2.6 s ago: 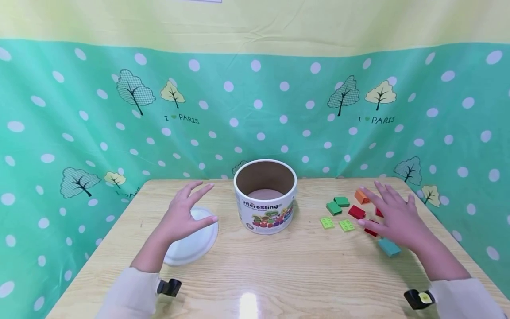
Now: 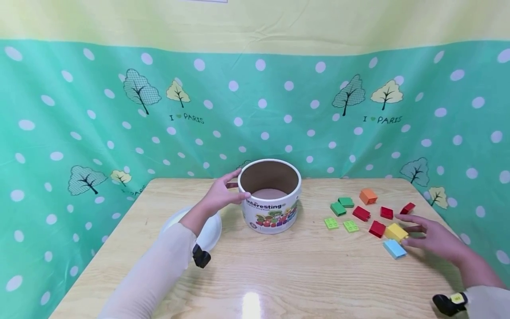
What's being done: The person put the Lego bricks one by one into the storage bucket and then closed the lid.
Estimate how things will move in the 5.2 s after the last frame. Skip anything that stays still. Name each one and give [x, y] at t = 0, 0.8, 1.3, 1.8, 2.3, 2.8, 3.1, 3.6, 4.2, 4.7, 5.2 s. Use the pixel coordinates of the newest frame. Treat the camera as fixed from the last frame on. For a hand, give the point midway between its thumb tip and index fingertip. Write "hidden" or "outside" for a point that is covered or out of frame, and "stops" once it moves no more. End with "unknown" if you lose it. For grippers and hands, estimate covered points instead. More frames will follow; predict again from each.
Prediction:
yellow Lego brick: [396, 233] [394, 232] [396, 230] [382, 214] [358, 192] [339, 176] [328, 169] [312, 165] [293, 161] [279, 162] [275, 165]
right hand: [397, 231] [391, 234] [395, 231] [381, 213] [355, 191] [336, 176] [325, 169] [309, 164] [290, 160] [278, 161] [273, 164]

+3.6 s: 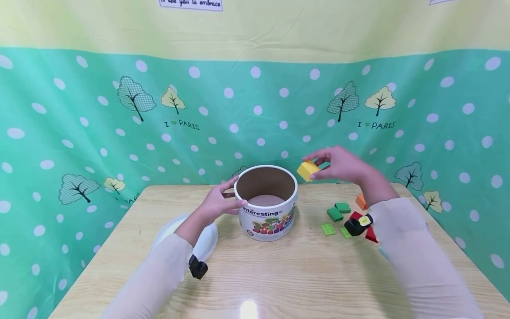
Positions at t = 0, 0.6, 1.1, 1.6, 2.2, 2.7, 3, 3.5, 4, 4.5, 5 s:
yellow Lego brick: [308, 171] [289, 167] [276, 168] [271, 171] hidden hidden hidden hidden hidden hidden hidden
right hand: [305, 170] [286, 166] [274, 167] [269, 170] [272, 170] [275, 171] [278, 171] [288, 176] [305, 187] [320, 195] [338, 204]

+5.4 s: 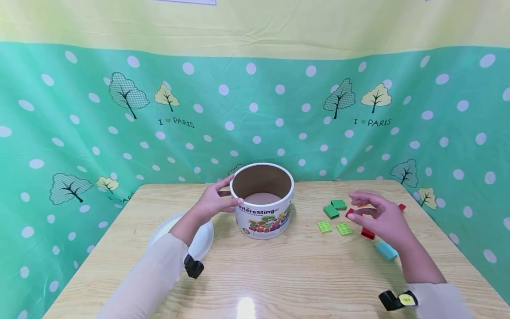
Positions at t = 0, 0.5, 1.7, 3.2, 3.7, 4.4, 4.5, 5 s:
light blue Lego brick: [386, 251] [386, 251] [386, 251] [366, 234] [353, 227] [334, 212] [332, 210] [324, 202]
right hand: [350, 206] [366, 212] [384, 242] [364, 234] [352, 227] [333, 212] [331, 210] [322, 201]

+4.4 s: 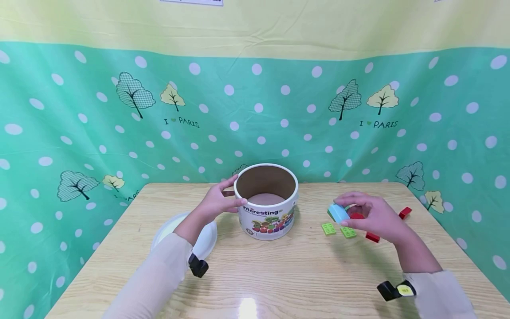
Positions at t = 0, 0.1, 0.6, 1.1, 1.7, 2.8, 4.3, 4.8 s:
light blue Lego brick: [339, 214] [337, 212] [329, 204] [315, 192] [295, 178] [279, 169] hidden hidden
right hand: [338, 214] [336, 212] [326, 203] [312, 191] [292, 178] [276, 169] [285, 168] [291, 172]

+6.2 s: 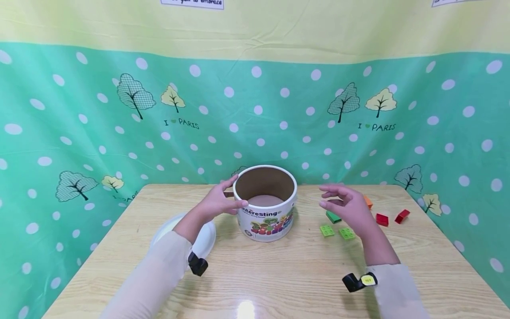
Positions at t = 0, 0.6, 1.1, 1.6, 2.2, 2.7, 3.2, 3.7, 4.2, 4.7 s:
red Lego brick: [373, 235] [373, 235] [373, 235] [373, 235] [373, 235] [373, 235] [370, 236] [365, 229] [353, 224] [340, 217]
right hand: [319, 196] [340, 203] [355, 209] [367, 215] [372, 222] [369, 230] [369, 237] [365, 231] [353, 224] [339, 216]

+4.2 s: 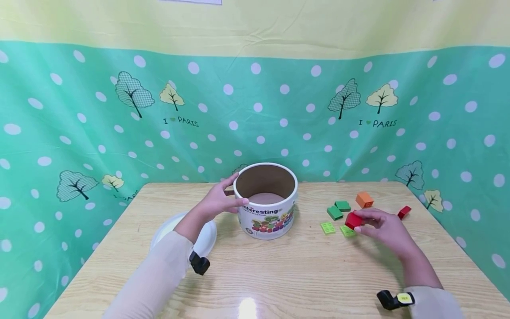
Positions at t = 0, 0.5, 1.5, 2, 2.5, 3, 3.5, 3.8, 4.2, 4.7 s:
red Lego brick: [354, 222] [341, 215] [315, 185] [302, 177] [289, 173] [277, 169] [279, 185] [263, 201] stops
right hand: [354, 221] [340, 213] [314, 184] [300, 176] [285, 172] [276, 171] [277, 172] [279, 170] [284, 173] [291, 181]

